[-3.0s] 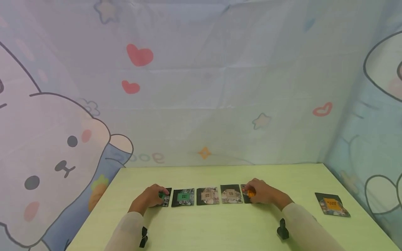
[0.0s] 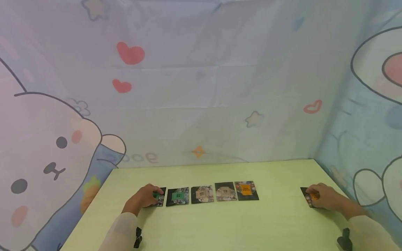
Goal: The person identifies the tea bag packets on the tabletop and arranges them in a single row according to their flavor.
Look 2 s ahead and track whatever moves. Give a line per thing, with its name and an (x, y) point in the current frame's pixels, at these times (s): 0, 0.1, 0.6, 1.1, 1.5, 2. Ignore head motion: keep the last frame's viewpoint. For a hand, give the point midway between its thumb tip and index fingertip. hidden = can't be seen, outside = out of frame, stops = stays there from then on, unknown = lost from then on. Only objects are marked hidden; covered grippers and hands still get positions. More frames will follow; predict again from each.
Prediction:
black tea packet with orange label: (315, 197) (313, 196) (302, 195) (290, 193) (280, 191) (272, 191)
right hand: (301, 193) (299, 193) (289, 192) (278, 190) (270, 189) (262, 189)

